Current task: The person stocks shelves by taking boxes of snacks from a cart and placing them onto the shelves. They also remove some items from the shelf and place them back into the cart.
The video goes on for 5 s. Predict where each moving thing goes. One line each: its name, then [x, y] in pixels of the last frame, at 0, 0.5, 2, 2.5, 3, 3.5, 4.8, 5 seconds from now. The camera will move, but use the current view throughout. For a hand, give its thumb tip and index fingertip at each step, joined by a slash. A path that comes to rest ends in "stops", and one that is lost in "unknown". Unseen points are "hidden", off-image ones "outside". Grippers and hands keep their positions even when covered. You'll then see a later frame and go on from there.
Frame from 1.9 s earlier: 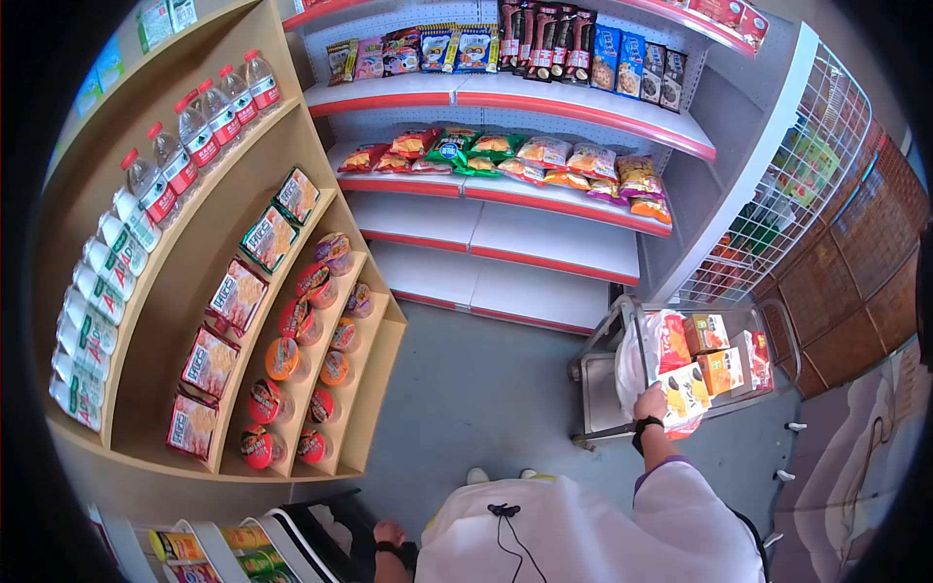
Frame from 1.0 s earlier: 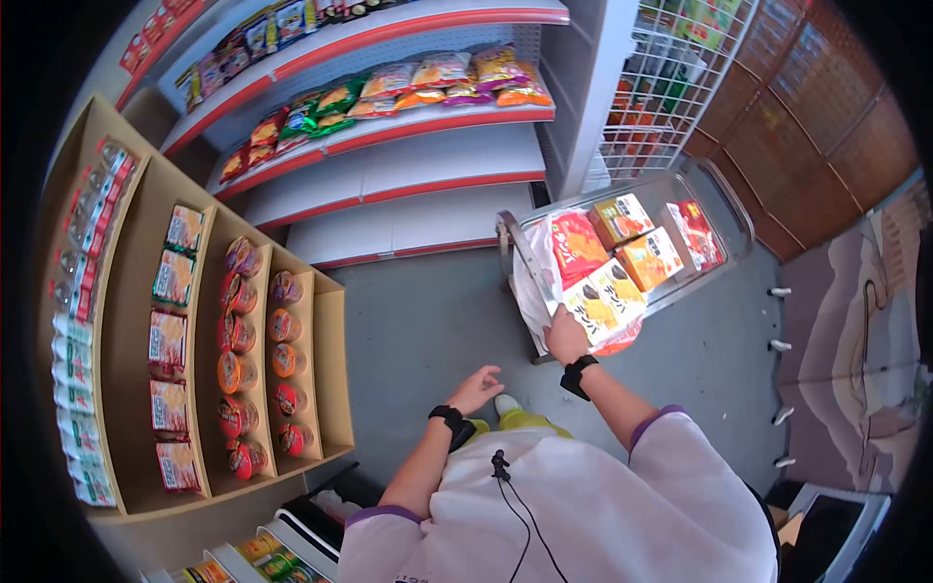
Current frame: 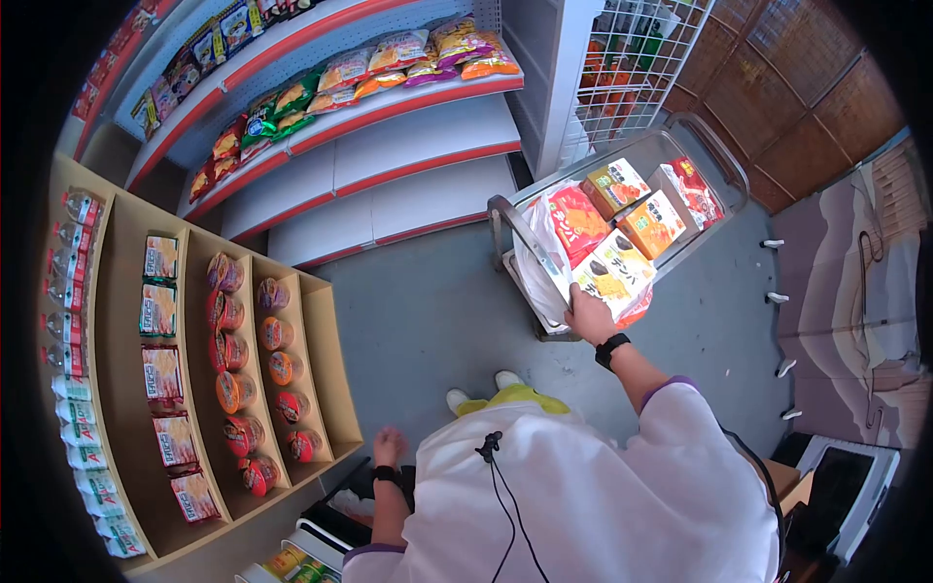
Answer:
metal cart: [621, 227] [618, 220] [617, 201] [625, 210] [619, 209] [617, 205] [571, 219] [570, 220]
pair of red cracker boxes: [576, 223] [576, 223] [576, 223] [576, 223] [583, 224] [605, 168] [483, 127] [481, 128]
left hand: [394, 429]/[395, 428] [388, 422]/[389, 422] [463, 210]/[471, 193] [560, 210]/[601, 203] [554, 218]/[585, 214] [580, 171]/[606, 148] [469, 136]/[475, 110] [466, 136]/[471, 111]
right hand: [570, 310]/[576, 296] [568, 307]/[573, 295] [544, 274]/[560, 275] [550, 276]/[566, 278] [549, 277]/[568, 278] [550, 273]/[567, 276] [550, 265]/[567, 265] [550, 267]/[567, 266]

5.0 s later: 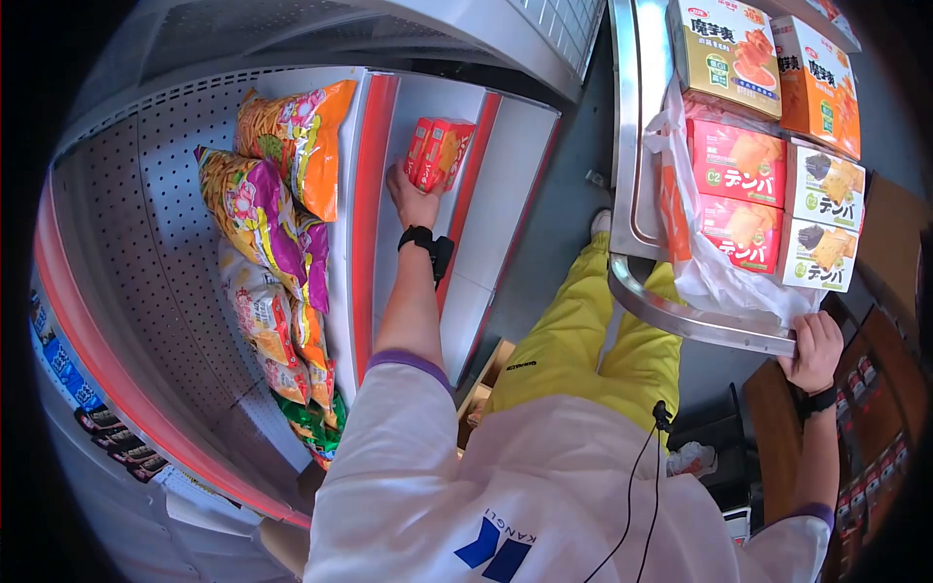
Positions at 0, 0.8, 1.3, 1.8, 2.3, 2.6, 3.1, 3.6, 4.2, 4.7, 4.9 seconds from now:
pair of red cracker boxes: [437, 154] [432, 151] [429, 158] [423, 157] [424, 151] [425, 152] [425, 154] [424, 153] [427, 137] stops
left hand: [441, 183]/[398, 157] [419, 193]/[393, 167] [409, 202]/[389, 186] [392, 216]/[370, 209] [400, 190]/[376, 179] [422, 184]/[383, 176] [427, 187]/[409, 175] [428, 187]/[410, 174] [433, 170]/[419, 161] stops

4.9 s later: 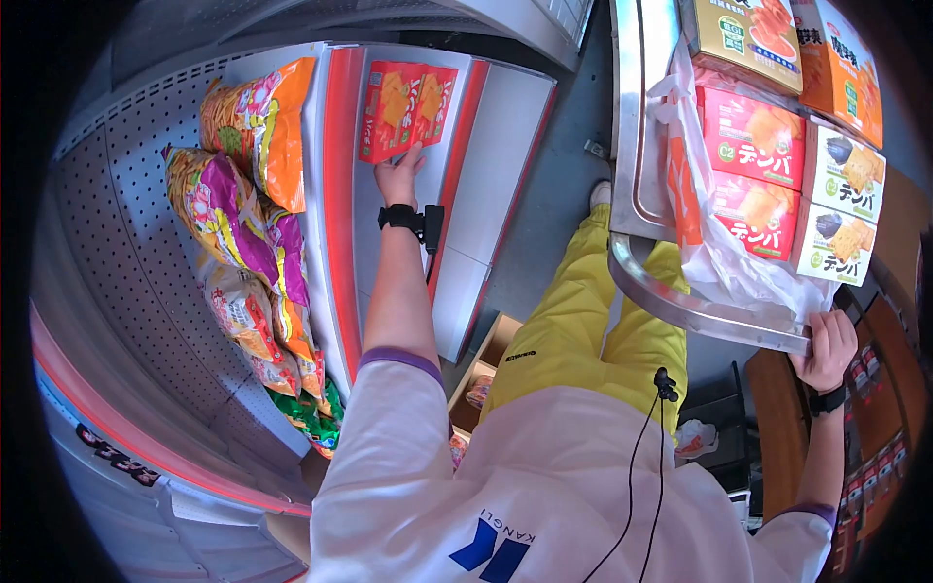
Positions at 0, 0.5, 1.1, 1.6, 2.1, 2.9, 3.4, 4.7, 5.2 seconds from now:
metal cart: [735, 169] [736, 170] [742, 173] [790, 161] [851, 167] [847, 153] [845, 156] [745, 180] [714, 178]
pair of red cracker boxes: [751, 176] [751, 176] [751, 176] [751, 176] [759, 174] [755, 176] [768, 180] [417, 261] [390, 208]
left hand: [420, 145]/[402, 134] [421, 144]/[400, 133] [427, 161]/[394, 161] [711, 170]/[708, 112] [746, 160]/[712, 97] [729, 170]/[718, 166] [734, 179]/[719, 173] [427, 296]/[405, 287] [393, 236]/[374, 232]
right hand: [797, 333]/[815, 315] [800, 333]/[816, 317] [795, 334]/[817, 317] [799, 348]/[823, 329] [801, 359]/[827, 348] [801, 361]/[826, 350] [803, 360]/[826, 351] [788, 343]/[814, 331] [787, 334]/[814, 320]

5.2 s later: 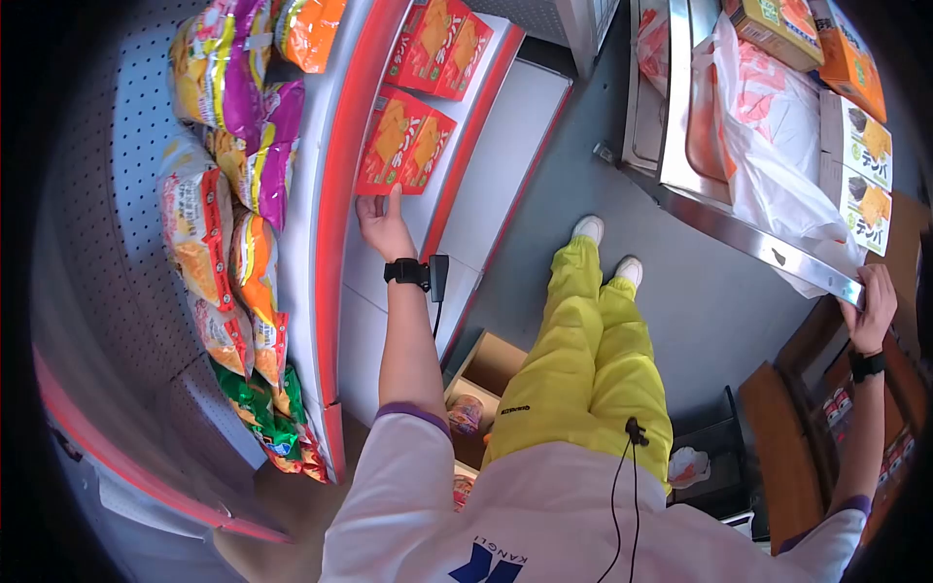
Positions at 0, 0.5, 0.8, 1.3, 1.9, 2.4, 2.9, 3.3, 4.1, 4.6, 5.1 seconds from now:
metal cart: [758, 138] [754, 142] [760, 158] [762, 159] [792, 107] [791, 76] [790, 66] [788, 65] [787, 62] [794, 68] [794, 68]
pair of white cracker boxes: [863, 175] [863, 175] [863, 175] [863, 175] [863, 175] [863, 175] [863, 175] [862, 176] [873, 190] [884, 197] [870, 184]
left hand: [398, 188]/[375, 181] [407, 184]/[383, 178] [408, 182]/[385, 176] [420, 181]/[389, 172] [552, 241]/[534, 220] [881, 205]/[863, 179] [858, 173]/[840, 165] [855, 165]/[832, 143] [865, 179]/[844, 157] stops
right hand: [841, 291]/[862, 272] [843, 288]/[862, 271] [843, 287]/[863, 270] [844, 287]/[863, 271] [852, 301]/[876, 299] [855, 313]/[876, 303] stops

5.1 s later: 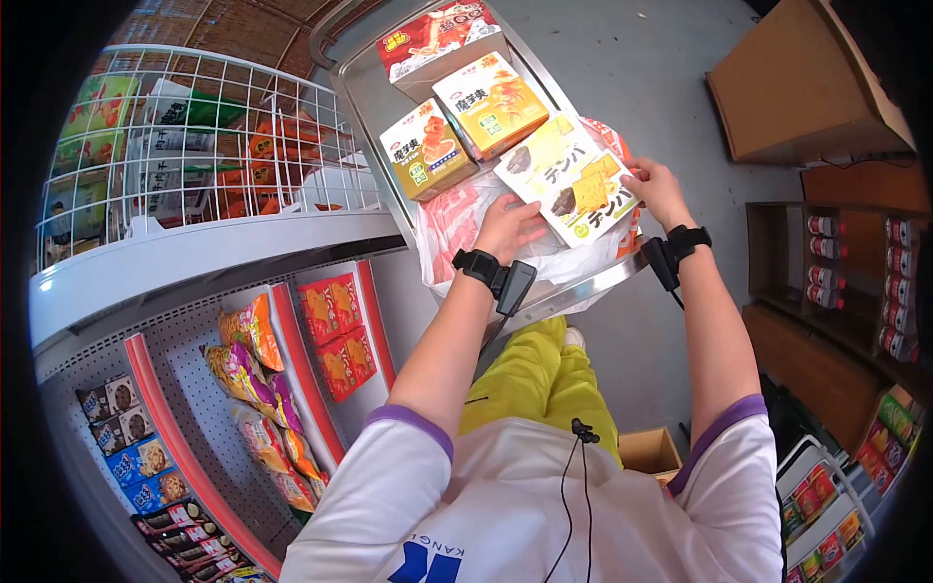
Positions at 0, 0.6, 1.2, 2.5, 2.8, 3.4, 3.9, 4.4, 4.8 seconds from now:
metal cart: [481, 163] [481, 163] [481, 163] [491, 196] [498, 214] [514, 215] [522, 214] stops
pair of white cracker boxes: [570, 181] [566, 183] [567, 185] [381, 444] [362, 425] [364, 411] stops
left hand: [538, 204]/[530, 197] [543, 211]/[525, 201] [543, 207]/[526, 201] [396, 467]/[382, 468] [373, 446]/[360, 447] [371, 432]/[359, 428] [371, 432]/[360, 427] stops
right hand: [623, 177]/[628, 166] [617, 180]/[619, 171] [657, 173]/[654, 160] [486, 307]/[496, 299] [490, 299]/[504, 288] [513, 278]/[523, 256] [531, 262]/[532, 236] [540, 257]/[534, 231] [540, 254]/[537, 230]

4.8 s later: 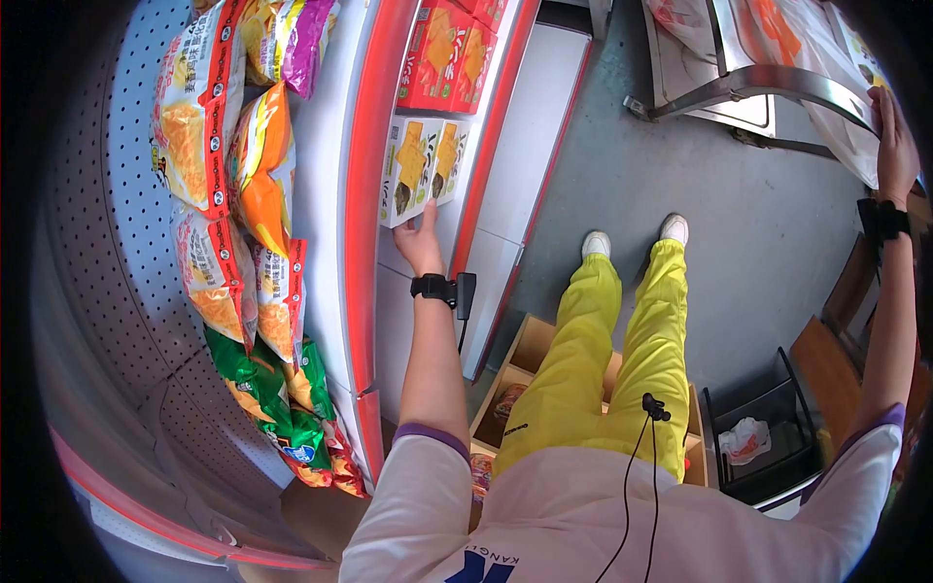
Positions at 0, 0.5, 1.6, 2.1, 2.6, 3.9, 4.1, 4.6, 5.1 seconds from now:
metal cart: [767, 61] [770, 63] hidden hidden hidden hidden hidden hidden [896, 169]

